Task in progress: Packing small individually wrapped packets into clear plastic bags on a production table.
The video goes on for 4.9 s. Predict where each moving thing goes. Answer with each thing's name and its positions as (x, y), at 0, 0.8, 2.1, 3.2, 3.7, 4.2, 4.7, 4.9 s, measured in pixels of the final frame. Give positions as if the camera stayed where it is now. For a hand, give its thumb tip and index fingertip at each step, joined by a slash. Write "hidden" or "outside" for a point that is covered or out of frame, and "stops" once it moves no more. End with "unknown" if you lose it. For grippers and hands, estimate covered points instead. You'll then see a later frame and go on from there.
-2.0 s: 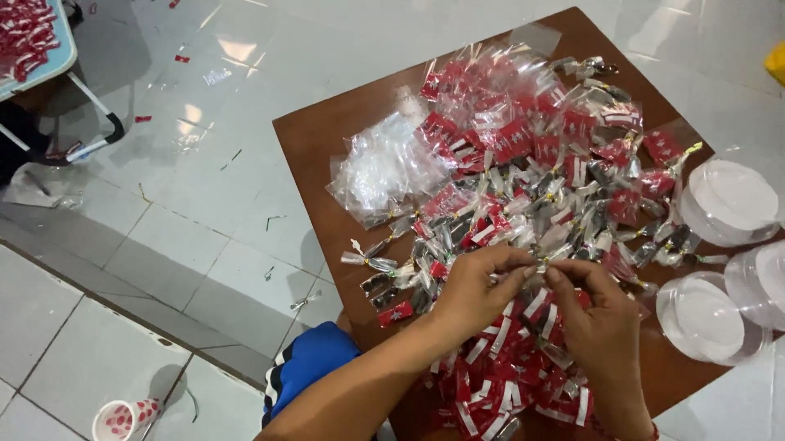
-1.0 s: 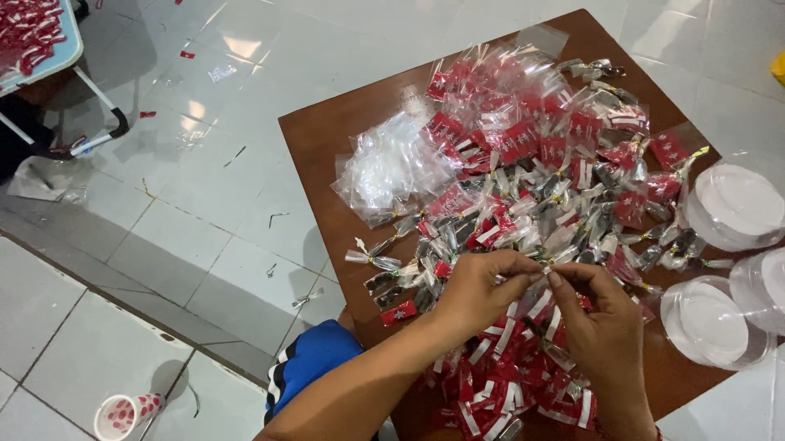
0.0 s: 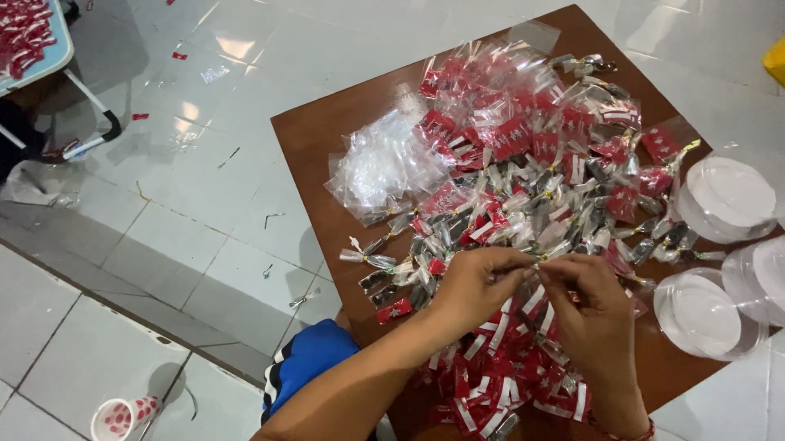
small clear plastic bag: (536, 274) (524, 282) (519, 278) (541, 270) (530, 282) (541, 286) (530, 283) (537, 284)
left hand: (527, 274)/(539, 262) (523, 269)/(528, 262) (514, 261)/(521, 260) (521, 287)/(530, 277) (528, 269)/(533, 266) (539, 285)/(540, 276) (533, 265)/(540, 260) (539, 272)/(544, 269)
right hand: (544, 278)/(541, 264) (529, 281)/(528, 280) (523, 279)/(521, 282) (556, 270)/(587, 235) (547, 273)/(545, 268) (554, 271)/(548, 280) (548, 270)/(542, 270) (549, 273)/(543, 281)

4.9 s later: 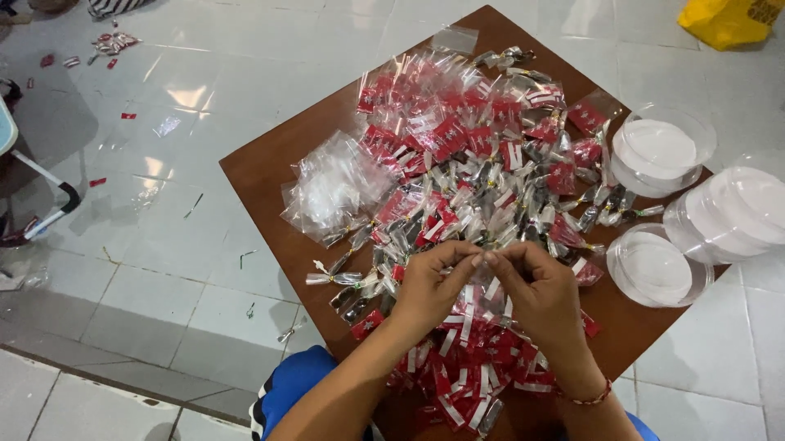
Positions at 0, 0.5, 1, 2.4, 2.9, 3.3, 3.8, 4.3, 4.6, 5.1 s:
small clear plastic bag: (483, 269) (482, 270) (483, 270) (458, 290) (434, 279) (429, 241) (430, 257) (447, 280) (450, 280) (475, 266)
left hand: (481, 258)/(486, 253) (477, 253)/(485, 251) (480, 256)/(485, 253) (450, 290)/(457, 282) (428, 279)/(434, 270) (423, 228)/(425, 223) (413, 253)/(416, 244) (435, 260)/(438, 252) (448, 269)/(450, 260) (453, 264)/(455, 252)
right hand: (491, 256)/(490, 265) (494, 251)/(486, 258) (490, 251)/(483, 260) (471, 290)/(470, 287) (495, 277)/(489, 267) (475, 296)/(478, 280) (496, 302)/(506, 287) (458, 299)/(473, 280) (463, 299)/(466, 288) (511, 259)/(509, 249)

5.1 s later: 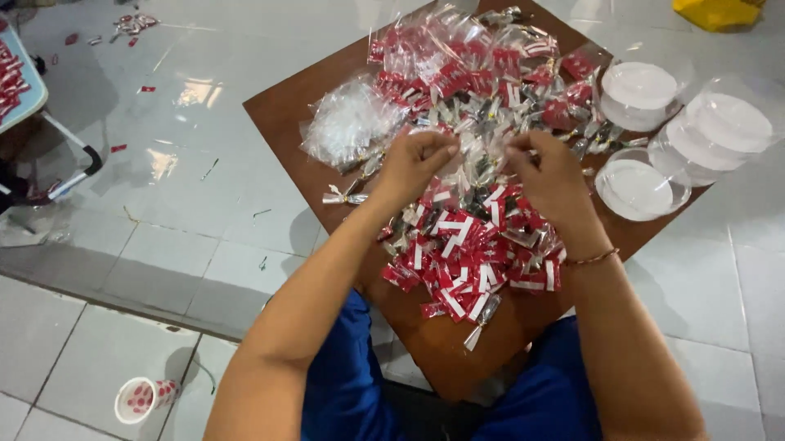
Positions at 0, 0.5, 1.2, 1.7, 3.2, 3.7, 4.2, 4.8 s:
small clear plastic bag: (476, 157) (465, 182) (476, 199) (473, 215) (470, 201) stops
small red packet: hidden hidden hidden hidden (496, 191) (490, 197) (478, 203) (486, 197)
left hand: (457, 147)/(459, 140) (457, 185)/(463, 182) (472, 205)/(479, 205) (472, 224)/(478, 219) (469, 205)/(473, 192) (470, 210)/(473, 199) (466, 213)/(467, 203) (470, 211)/(468, 203)
right hand: (508, 151)/(506, 147) (479, 181)/(483, 179) (482, 198)/(481, 201) (479, 215)/(477, 218) (492, 189)/(496, 180) (484, 198)/(484, 190) (480, 206)/(474, 194) (489, 198)/(482, 187)

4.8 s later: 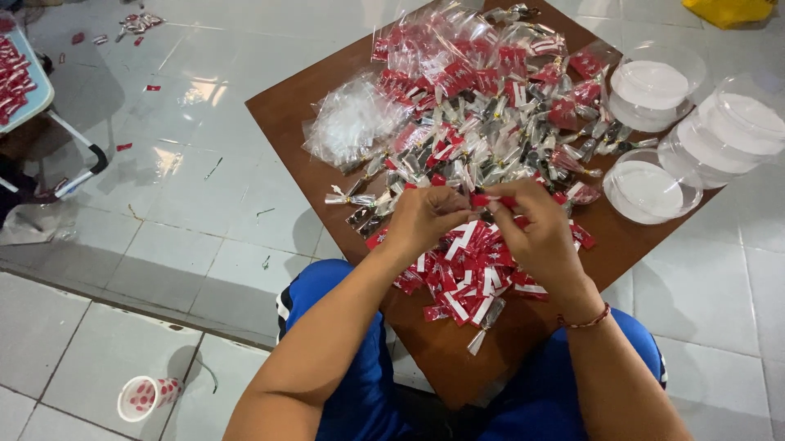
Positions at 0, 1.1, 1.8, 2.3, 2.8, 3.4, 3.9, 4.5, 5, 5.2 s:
small red packet: (489, 201) hidden hidden hidden hidden hidden hidden (479, 208) stops
right hand: (493, 203)/(485, 191) (484, 213)/(479, 213) (479, 223)/(482, 216) (479, 223)/(483, 221) (483, 216)/(486, 210) (512, 193)/(515, 170) (511, 195)/(511, 174) (492, 207)/(486, 197) (495, 209)/(496, 202) (494, 217)/(487, 211)

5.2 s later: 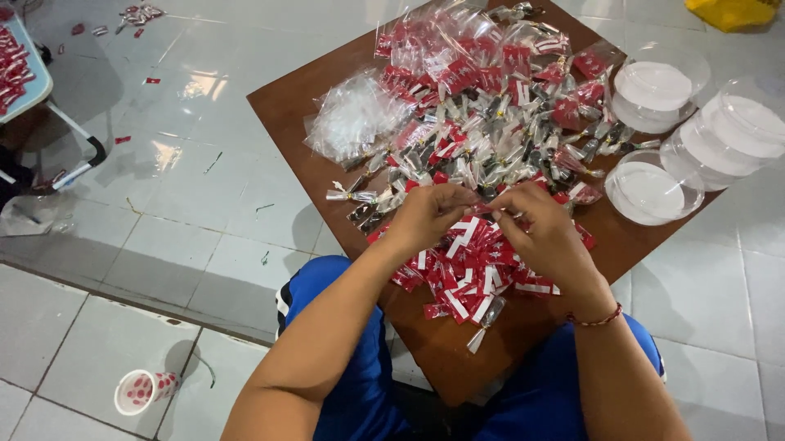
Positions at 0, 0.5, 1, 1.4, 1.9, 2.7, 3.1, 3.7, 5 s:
small clear plastic bag: (476, 205) (480, 213) (481, 219) (481, 206) (479, 197) (479, 216) (478, 218) (472, 222) (446, 195)
small red packet: (480, 209) hidden hidden hidden (484, 210) (484, 228) (480, 225) (468, 227) (450, 194)
left hand: (467, 212)/(476, 199) (475, 221)/(487, 207) (481, 225)/(491, 213) (486, 220)/(489, 184) (470, 217)/(470, 190) (483, 238)/(485, 212) (481, 238)/(481, 217) (476, 234)/(476, 213) (440, 197)/(443, 186)
right hand: (497, 216)/(491, 209) (488, 222)/(488, 215) (481, 232)/(479, 225) (486, 216)/(484, 209) (492, 205)/(489, 199) (494, 220)/(494, 225) (492, 223)/(496, 213) (488, 227)/(479, 221) (520, 206)/(516, 195)

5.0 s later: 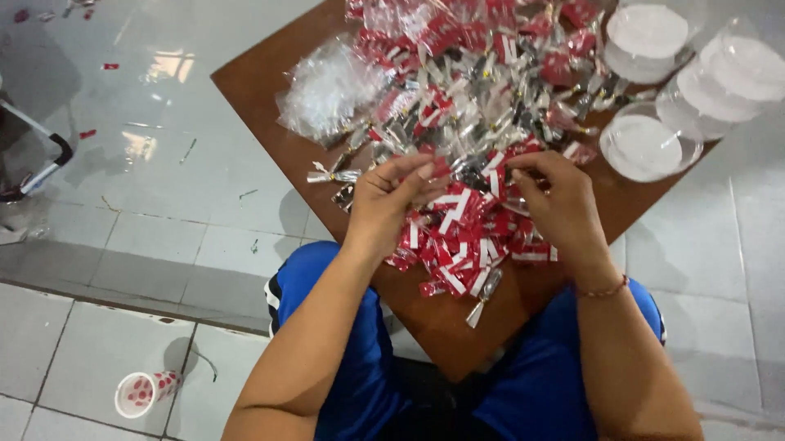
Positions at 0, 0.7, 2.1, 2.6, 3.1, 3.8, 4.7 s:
small clear plastic bag: (434, 168) (443, 173) (459, 176) (475, 176) (481, 184) (481, 190) (485, 202)
small red packet: (438, 167) (447, 171) (454, 180) (460, 181) (465, 192) (459, 189) (458, 202)
small red packet: hidden hidden (487, 167) (483, 168) (485, 176) (485, 184) (477, 202)
left hand: (428, 171)/(430, 159) (437, 173)/(436, 160) (449, 179)/(448, 165) (457, 187)/(457, 170) (461, 195)/(463, 178) (463, 201)/(463, 188) (477, 214)/(478, 193)
right hand: (513, 173)/(508, 161) (465, 216)/(469, 190) (504, 169)/(503, 155) (504, 172)/(503, 156) (506, 172)/(514, 151) (496, 187)/(524, 153) (481, 212)/(488, 199)

